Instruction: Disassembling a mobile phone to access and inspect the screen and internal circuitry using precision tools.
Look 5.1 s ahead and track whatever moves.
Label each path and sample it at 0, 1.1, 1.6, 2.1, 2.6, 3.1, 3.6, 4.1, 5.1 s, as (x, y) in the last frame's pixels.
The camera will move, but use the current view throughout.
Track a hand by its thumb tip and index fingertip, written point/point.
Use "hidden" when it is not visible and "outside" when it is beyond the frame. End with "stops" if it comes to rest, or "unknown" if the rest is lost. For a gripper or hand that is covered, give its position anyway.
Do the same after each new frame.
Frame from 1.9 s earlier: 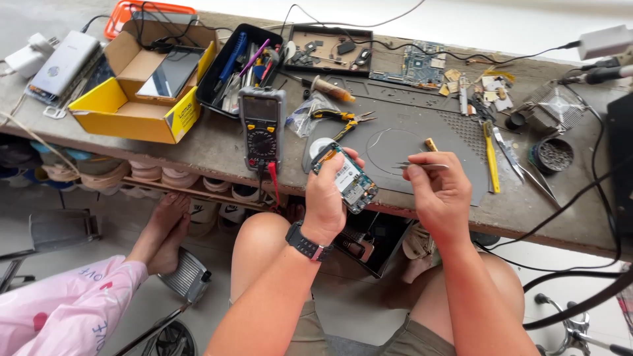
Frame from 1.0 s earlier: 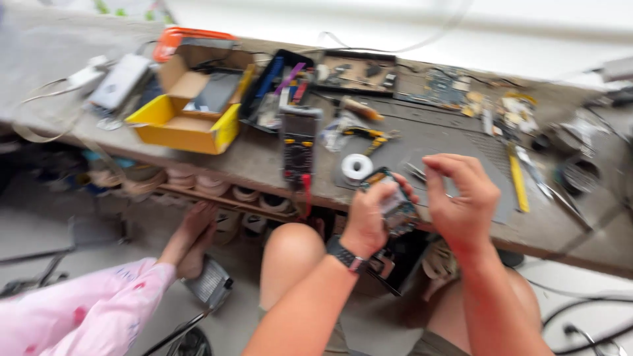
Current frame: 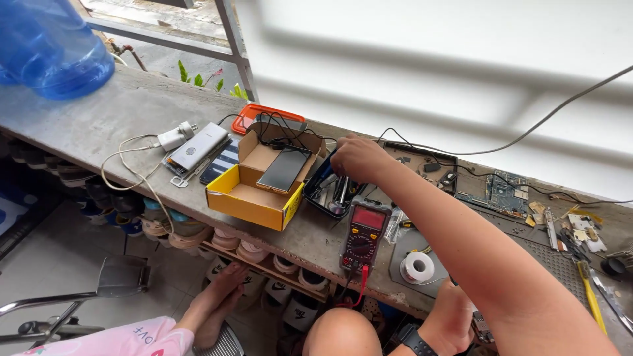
opened mobile phone: (478, 321) (463, 290) (459, 293) (477, 287) (479, 289) (475, 270) (478, 272) (468, 271) (466, 271)
purple precision knife: hidden hidden hidden hidden (530, 282) (572, 297) (557, 306) (539, 308) (536, 307)
clear plastic blade cap: hidden (487, 270) (530, 264) (504, 268) (520, 257) stops
gold-handled precision tool: (603, 304) (603, 304) (613, 278) (573, 282) stops
left hand: (486, 288)/(479, 274) (476, 274)/(480, 262) (475, 281)/(480, 274) (497, 274)/(503, 267) (493, 284)/(502, 269) (483, 262)/(478, 251) (490, 264)/(482, 253) (474, 263)/(468, 248) (469, 264)/(465, 248)
right hand: (340, 169)/(337, 175) (501, 286)/(505, 279) (535, 284)/(548, 272) (523, 289)/(519, 287) (551, 300)/(553, 270) (558, 296)/(543, 279) (539, 295)/(542, 289) (524, 290)/(528, 292) (518, 290)/(522, 291)

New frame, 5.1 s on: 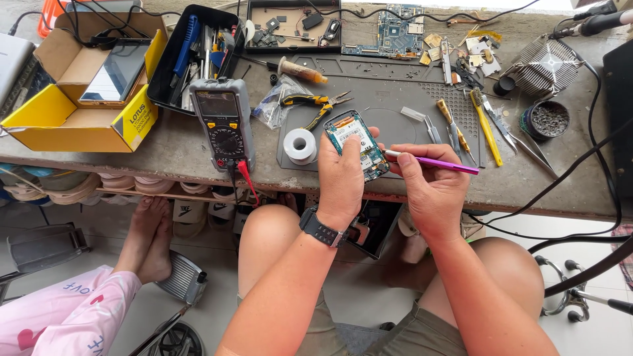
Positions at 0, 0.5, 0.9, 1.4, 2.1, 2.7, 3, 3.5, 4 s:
purple precision knife: (432, 162) (431, 162) (426, 169) (429, 169) (437, 163) (437, 164) (437, 164) (440, 160) (445, 150)
left hand: (358, 138)/(354, 121) (357, 138)/(354, 121) (354, 140)/(352, 122) (357, 142)/(357, 125) (359, 141)/(358, 123) (360, 143)/(359, 124) (361, 142)/(358, 123) (362, 142)/(360, 122) (369, 146)/(368, 124)
right hand: (399, 151)/(404, 152) (398, 152)/(404, 153) (392, 158)/(401, 158) (390, 159)/(399, 158) (400, 157)/(409, 156) (401, 158)/(410, 157) (402, 158)/(411, 159) (405, 155)/(412, 154) (410, 153)/(418, 151)

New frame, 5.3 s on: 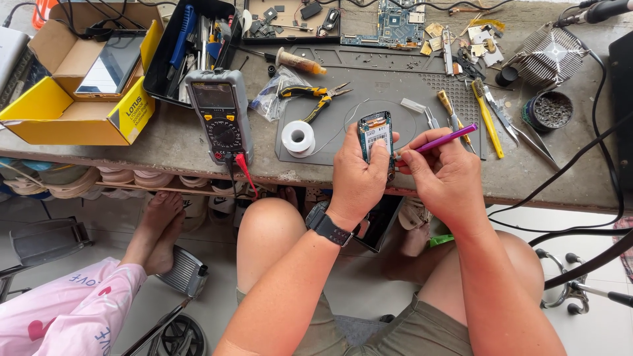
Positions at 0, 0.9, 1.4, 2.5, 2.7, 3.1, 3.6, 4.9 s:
opened mobile phone: (377, 145) (375, 146) (370, 145) (380, 145) (392, 145) (398, 149) (398, 142) (397, 142)
purple precision knife: (438, 141) (435, 141) (434, 146) (445, 174) (455, 175) (458, 173) (449, 164) (450, 163)
left hand: (376, 141)/(382, 127) (375, 142)/(380, 128) (371, 141)/(375, 129) (386, 145)/(380, 118) (397, 154)/(393, 131) (405, 159)/(398, 137) (403, 153)/(403, 123) (401, 155)/(401, 124)
right hand: (407, 150)/(414, 147) (404, 151)/(411, 148) (401, 152)/(409, 152) (415, 147)/(425, 149) (421, 145)/(433, 149) (422, 144)/(433, 150) (415, 143)/(425, 146) (416, 144)/(427, 145)

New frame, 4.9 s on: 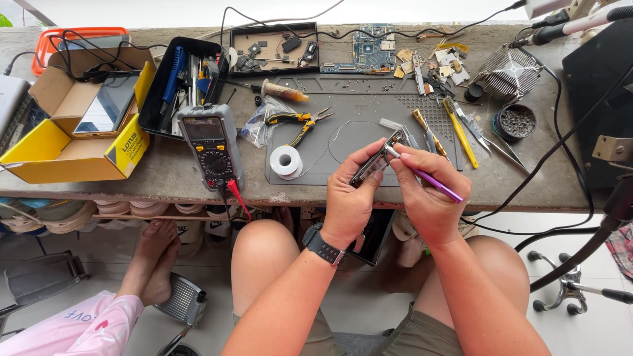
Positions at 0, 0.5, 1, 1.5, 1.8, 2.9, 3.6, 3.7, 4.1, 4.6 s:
opened mobile phone: (377, 159) (378, 160) (376, 158) (376, 159) (374, 159) (375, 159) (375, 160) (368, 159) (354, 151) (366, 156)
purple precision knife: (425, 176) (426, 177) (426, 174) (429, 173) (427, 175) (432, 169) (480, 145) (494, 139) (477, 153) (420, 169)
left hand: (382, 171)/(379, 142) (382, 170)/(380, 141) (382, 168)/(379, 140) (383, 170)/(381, 141) (384, 169)/(380, 140) (383, 170)/(379, 138) (375, 170)/(369, 149) (369, 164)/(360, 145) (347, 153)/(341, 140) (360, 159)/(349, 150)
right hand: (394, 160)/(404, 161) (393, 161)/(403, 161) (394, 160)/(405, 158) (396, 160)/(409, 157) (395, 160)/(408, 158) (397, 160)/(409, 156) (451, 140)/(449, 140) (472, 135)/(449, 136) (468, 135)/(459, 119) (402, 157)/(398, 145)

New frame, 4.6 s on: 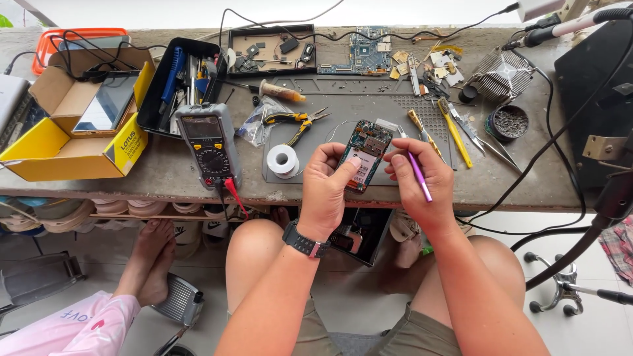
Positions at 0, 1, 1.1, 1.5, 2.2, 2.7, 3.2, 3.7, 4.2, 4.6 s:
opened mobile phone: (363, 155) (367, 157) (366, 160) (353, 161) (355, 165) stops
purple precision knife: (415, 168) (421, 172) (422, 172) (416, 166) (438, 153) (413, 173) (411, 172) (414, 173) stops
left hand: (357, 159)/(346, 150) (360, 161)/(348, 153) (365, 164)/(352, 154) (364, 163)/(351, 149) (371, 165)/(355, 150) (361, 163)/(353, 146) (361, 163)/(362, 150) stops
right hand: (398, 156)/(394, 145) (393, 158)/(399, 145) (393, 160)/(399, 145) (400, 154)/(400, 140) (407, 148)/(401, 142) (379, 163)/(387, 160) stops

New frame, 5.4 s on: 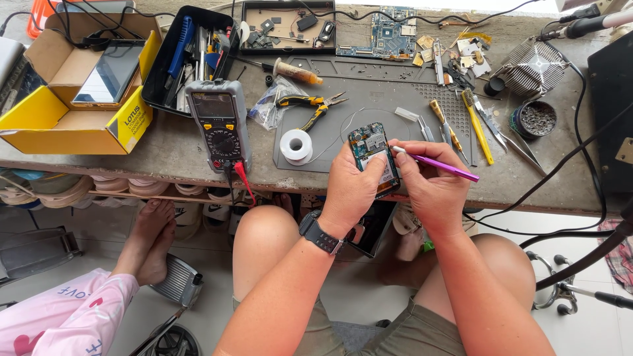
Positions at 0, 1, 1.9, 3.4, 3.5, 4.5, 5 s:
opened mobile phone: (374, 158) (377, 155) (362, 154) (359, 154) stops
purple precision knife: (437, 164) (423, 182) (468, 166) (434, 126) (442, 143) stops
left hand: (378, 156)/(378, 139) (385, 158)/(389, 136) (371, 152)/(366, 134) (326, 131)/(352, 108) (326, 133)/(352, 108) (330, 133)/(354, 107) (331, 133)/(360, 110)
right hand: (397, 152)/(406, 150) (396, 155)/(396, 157) (442, 138)/(437, 136) (439, 139)/(428, 133) (466, 134)/(454, 127) (450, 146)/(461, 134) (464, 138)/(456, 123)

